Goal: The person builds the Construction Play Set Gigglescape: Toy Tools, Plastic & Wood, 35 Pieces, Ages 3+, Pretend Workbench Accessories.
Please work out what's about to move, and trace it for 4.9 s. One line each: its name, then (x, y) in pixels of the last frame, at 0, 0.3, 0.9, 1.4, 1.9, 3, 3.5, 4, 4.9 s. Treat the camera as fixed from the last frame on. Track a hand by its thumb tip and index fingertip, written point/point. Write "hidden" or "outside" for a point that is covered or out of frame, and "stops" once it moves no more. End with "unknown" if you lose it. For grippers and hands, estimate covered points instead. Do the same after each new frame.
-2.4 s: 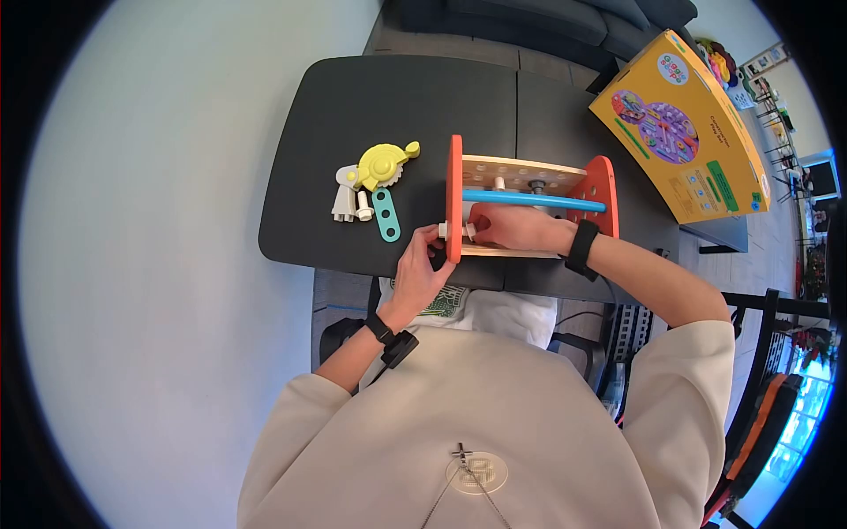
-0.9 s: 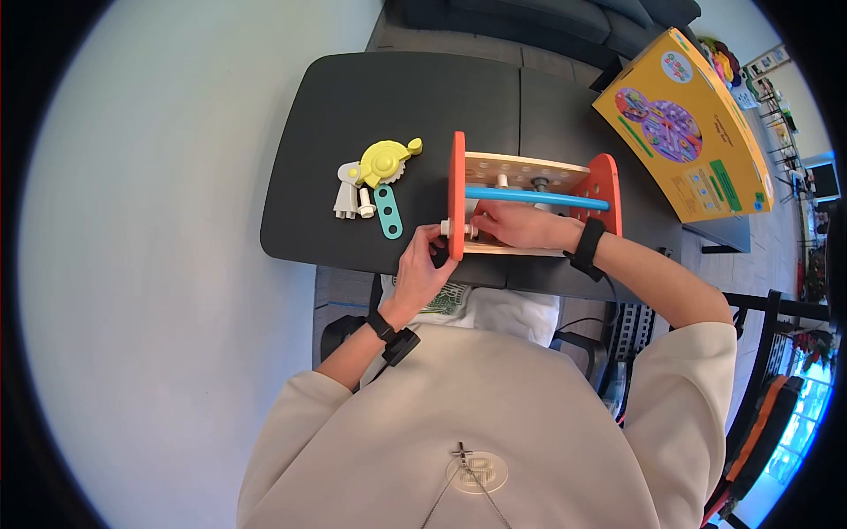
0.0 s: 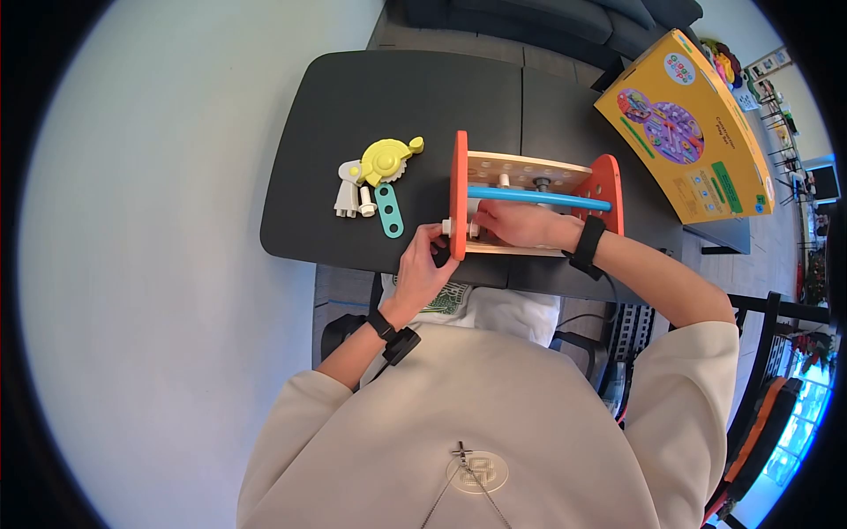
white toy bolt: (447, 226) (447, 227) (447, 227) (447, 227) hidden (445, 226) (446, 226) (446, 227) (436, 153)
right hand: (473, 224)/(482, 221) (473, 226)/(481, 222) (469, 224)/(474, 217) (467, 221)/(479, 217) (465, 223)/(474, 220) (468, 226)/(475, 215) (461, 228)/(458, 219) (457, 223)/(460, 224) (637, 187)/(601, 197)

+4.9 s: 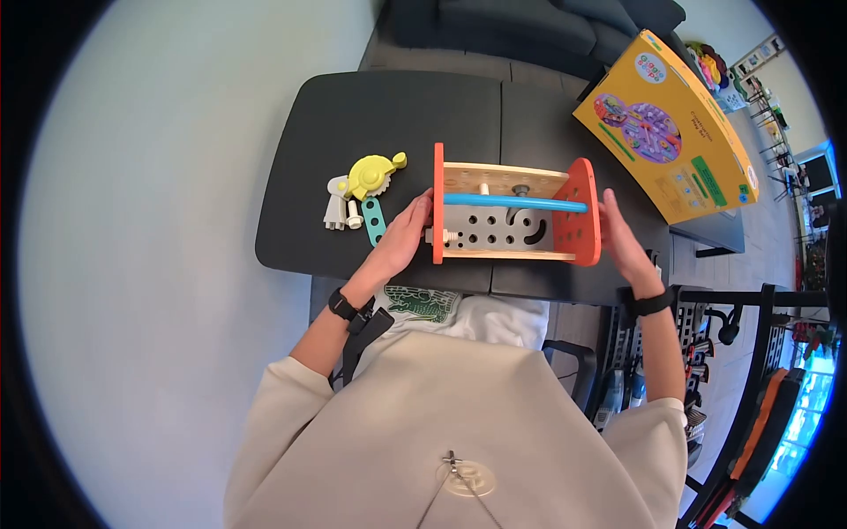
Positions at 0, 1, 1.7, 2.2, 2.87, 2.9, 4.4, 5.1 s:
wooden toy workbench with orange ends: (513, 212) (500, 199) (497, 203) stops
white toy bolt: (353, 214) (353, 214) (356, 216) (551, 236) (572, 221) (572, 221) hidden (570, 218)
left hand: (421, 194)/(434, 188) (422, 236)/(417, 201) (360, 227)/(354, 215) (554, 239)/(535, 227) (563, 211)/(552, 212) (560, 210)/(553, 209) (571, 231)/(589, 177) (560, 230)/(577, 174)
right hand: (611, 187)/(579, 201) (592, 236)/(576, 236) (587, 248)/(587, 232) (578, 266)/(577, 238) (591, 224)/(579, 206) (591, 224)/(579, 206) (572, 212)/(578, 203) (574, 216)/(580, 202)

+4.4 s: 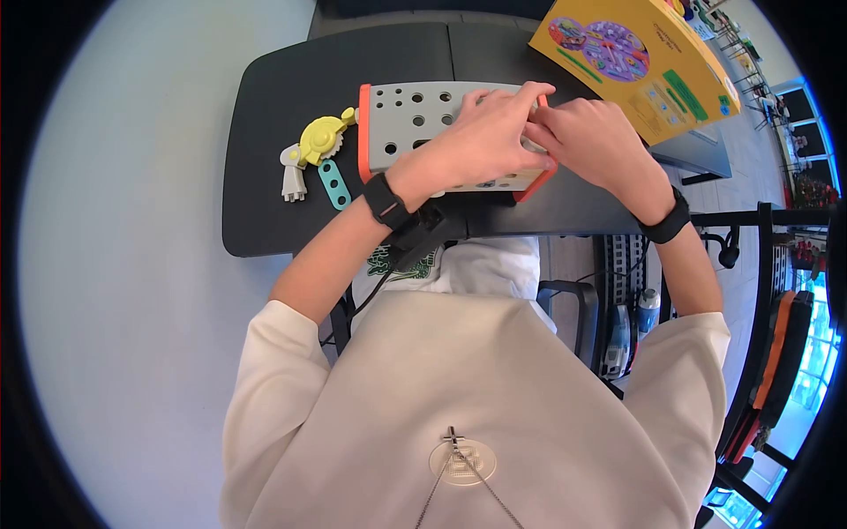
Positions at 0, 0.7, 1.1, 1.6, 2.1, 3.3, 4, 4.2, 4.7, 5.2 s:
left hand: (540, 149)/(549, 89) (528, 150)/(535, 89) (536, 151)/(546, 92) (532, 148)/(540, 90) (525, 139)/(535, 78) (514, 142)/(525, 79) (510, 135)/(520, 73) (510, 139)/(527, 80) (525, 153)/(535, 92) (527, 153)/(530, 82)
right hand: (537, 129)/(544, 120) (540, 130)/(544, 116) (547, 136)/(560, 128) (541, 133)/(562, 132) (544, 141)/(564, 131) (522, 132)/(539, 127) (536, 135)/(549, 128) (521, 136)/(537, 124) (527, 131)/(545, 126) (524, 119)/(546, 128)

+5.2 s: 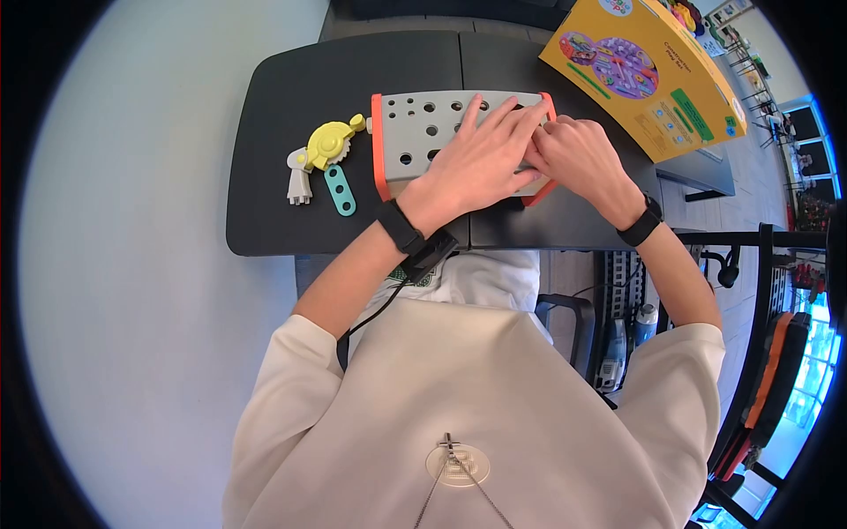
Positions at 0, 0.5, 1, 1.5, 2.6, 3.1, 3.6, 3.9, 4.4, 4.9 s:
yellow and gray toy circular saw: (324, 147) (324, 147) (321, 149) (365, 95) (397, 101) stops
teal three-hole strip: (340, 189) (340, 189) (340, 189) (340, 189) (340, 189) (335, 198) (325, 152) (394, 162) (399, 154) (400, 154)
left hand: (533, 171)/(540, 100) (496, 155)/(507, 106) (308, 169)/(290, 147) (385, 103)/(367, 47) (404, 108)/(392, 47) (309, 198)/(327, 171) (319, 167)/(309, 161) (372, 161)/(367, 138) (377, 155)/(374, 125) (375, 161)/(373, 121)
right hand: (532, 136)/(553, 146) (535, 139)/(552, 155) (528, 134)/(556, 160) (527, 136)/(555, 158) (524, 138)/(554, 156) (529, 151)/(561, 159) (478, 159)/(514, 159) (445, 170)/(460, 143) (442, 172)/(450, 145) (450, 178)/(462, 153)

